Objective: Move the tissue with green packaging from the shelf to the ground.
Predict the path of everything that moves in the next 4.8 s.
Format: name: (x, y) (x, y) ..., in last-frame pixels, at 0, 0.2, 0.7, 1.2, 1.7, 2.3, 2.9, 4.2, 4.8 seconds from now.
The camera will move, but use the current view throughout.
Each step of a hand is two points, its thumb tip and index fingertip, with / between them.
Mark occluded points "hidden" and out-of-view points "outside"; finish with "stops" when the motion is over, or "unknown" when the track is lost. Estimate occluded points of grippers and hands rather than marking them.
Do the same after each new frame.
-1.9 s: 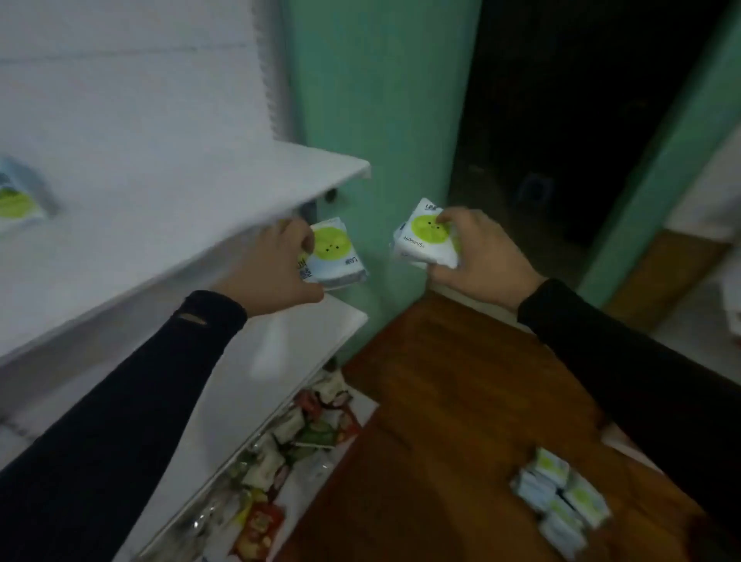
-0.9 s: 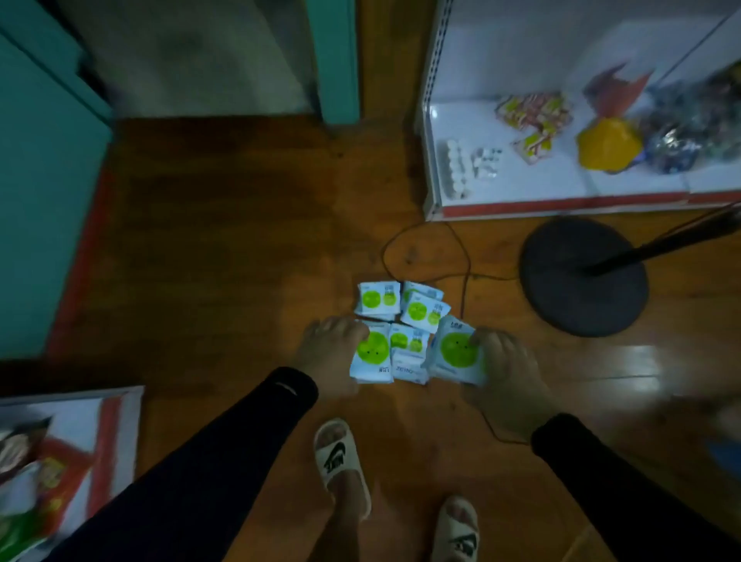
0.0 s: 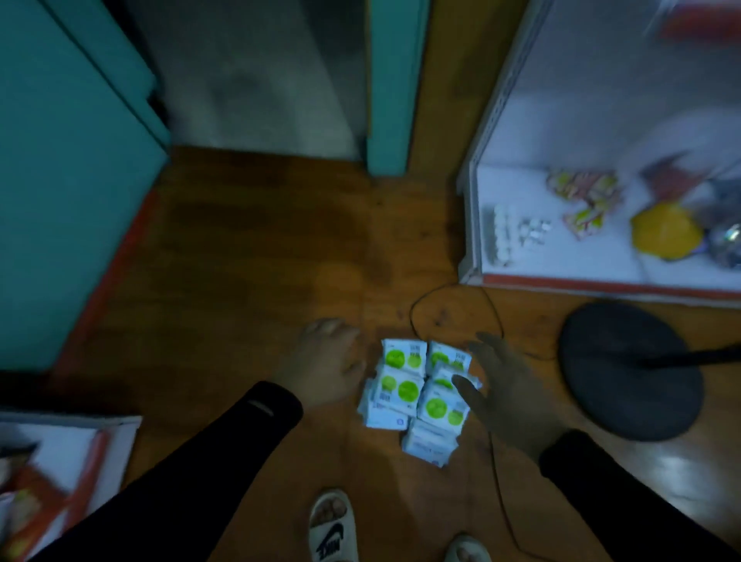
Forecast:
light blue tissue pack with green circles: hidden hidden hidden hidden hidden hidden hidden (397, 468) (381, 448)
light blue tissue pack with green circles: hidden hidden hidden hidden hidden hidden hidden (450, 489) (419, 474)

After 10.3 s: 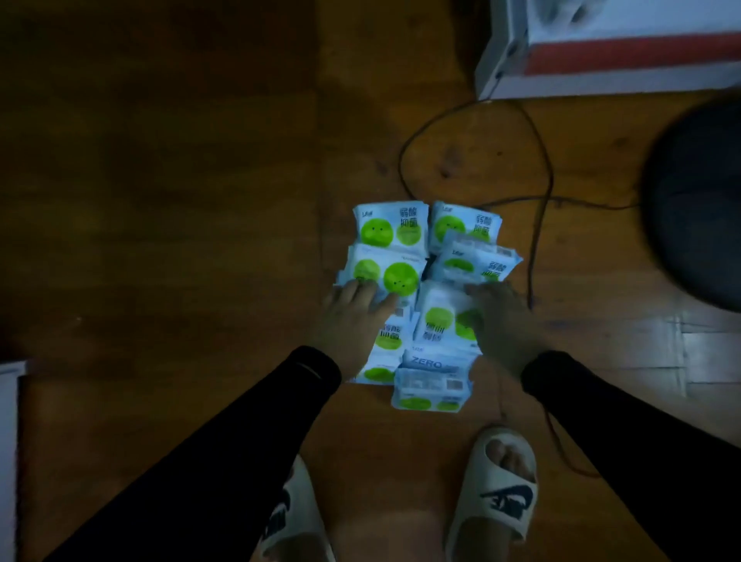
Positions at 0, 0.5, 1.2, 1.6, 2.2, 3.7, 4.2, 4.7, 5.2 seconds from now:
light blue tissue pack with green circles: (388, 331) (371, 335) stops

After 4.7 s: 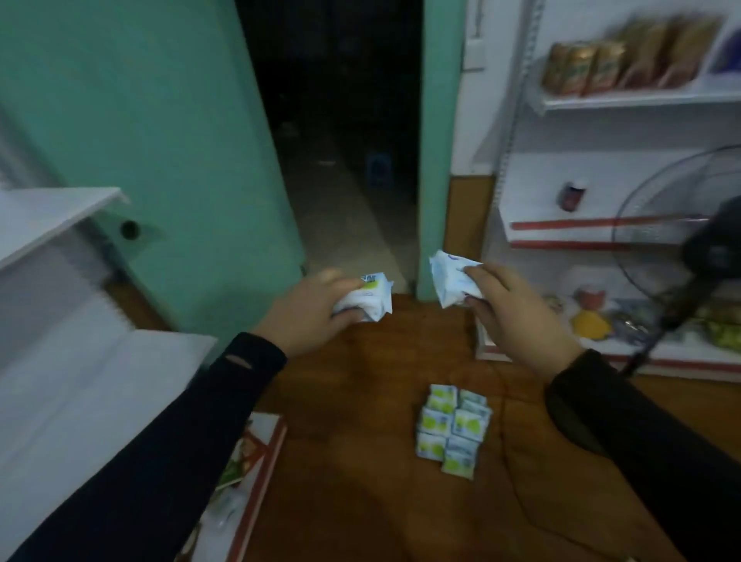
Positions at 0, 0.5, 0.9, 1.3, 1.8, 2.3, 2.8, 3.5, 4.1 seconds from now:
light blue tissue pack with green circles: (367, 298) (455, 317) (449, 383) (443, 398) stops
light blue tissue pack with green circles: (455, 279) (497, 320) (477, 382) (470, 404) stops
left hand: (370, 311)/(369, 297) (455, 316)/(456, 306) (449, 380)/(448, 372) (448, 404)/(444, 400) (427, 291)/(421, 288) (335, 245)/(318, 238) outside unknown
right hand: (471, 301)/(472, 273) (503, 324)/(506, 315) (480, 383)/(483, 382) (464, 408)/(469, 401) (457, 296)/(462, 288) (415, 225)/(418, 202) outside unknown

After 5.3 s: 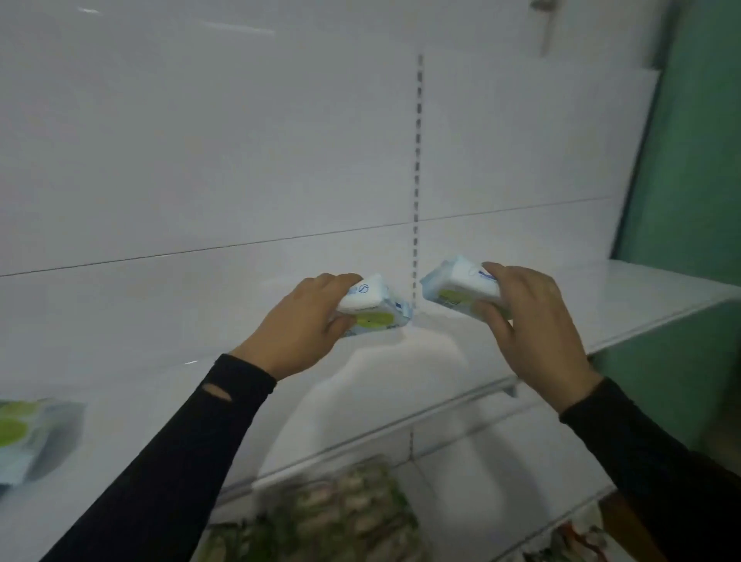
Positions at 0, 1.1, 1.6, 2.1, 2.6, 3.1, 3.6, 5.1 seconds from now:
light blue tissue pack with green circles: (370, 307) outside outside outside outside stops
light blue tissue pack with green circles: (461, 289) outside outside outside outside stops
left hand: (351, 314)/(361, 275) outside outside outside outside outside outside outside
right hand: (485, 305)/(487, 269) outside outside outside outside outside outside outside

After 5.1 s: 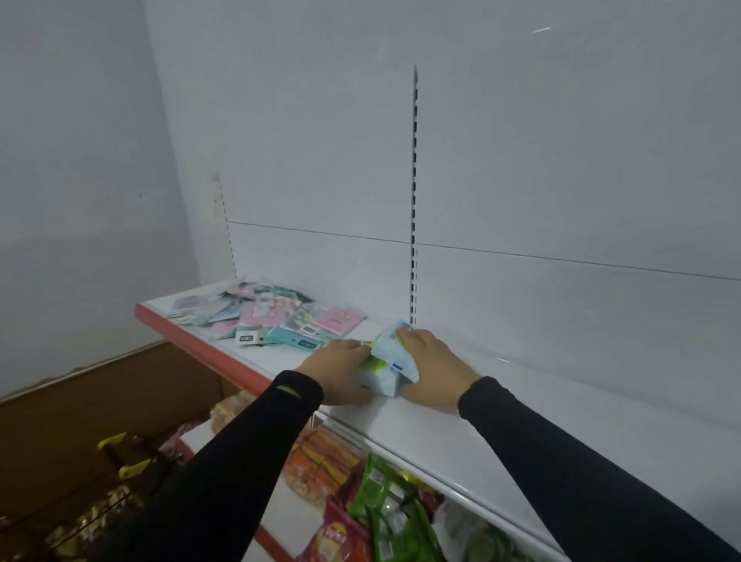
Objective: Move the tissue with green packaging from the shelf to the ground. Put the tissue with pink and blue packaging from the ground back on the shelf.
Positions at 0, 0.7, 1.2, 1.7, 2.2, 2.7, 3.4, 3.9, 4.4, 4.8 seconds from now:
light blue tissue pack with green circles: (376, 373) (472, 342) hidden hidden hidden hidden hidden hidden hidden hidden
light blue tissue pack with green circles: (397, 351) (596, 359) hidden hidden hidden hidden hidden hidden hidden hidden
left hand: (376, 391)/(372, 362) (459, 346)/(483, 299) unknown
right hand: (399, 384)/(399, 333) (597, 382)/(602, 340) unknown

